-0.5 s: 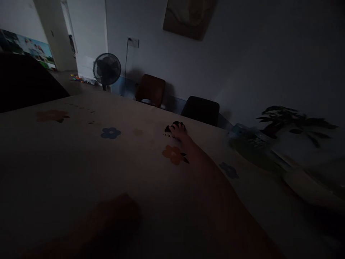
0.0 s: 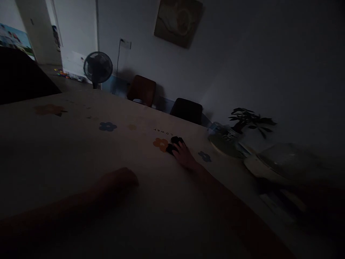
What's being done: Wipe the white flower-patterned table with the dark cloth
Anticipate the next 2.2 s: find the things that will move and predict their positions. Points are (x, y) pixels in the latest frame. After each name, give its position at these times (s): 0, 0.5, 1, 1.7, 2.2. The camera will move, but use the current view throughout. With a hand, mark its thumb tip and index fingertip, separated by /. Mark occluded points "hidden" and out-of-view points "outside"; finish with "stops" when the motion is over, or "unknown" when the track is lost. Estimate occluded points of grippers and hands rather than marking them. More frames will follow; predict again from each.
dark cloth: (174, 145) (178, 191) (151, 136) (142, 117) (134, 154)
left hand: (129, 183)/(134, 186) (132, 183)/(138, 184) (132, 184)/(137, 186) (133, 188)/(137, 190) (119, 150)/(123, 146)
right hand: (171, 150)/(172, 144) (175, 214)/(169, 191) (143, 141)/(147, 135) (134, 120)/(137, 116) (127, 174)/(122, 158)

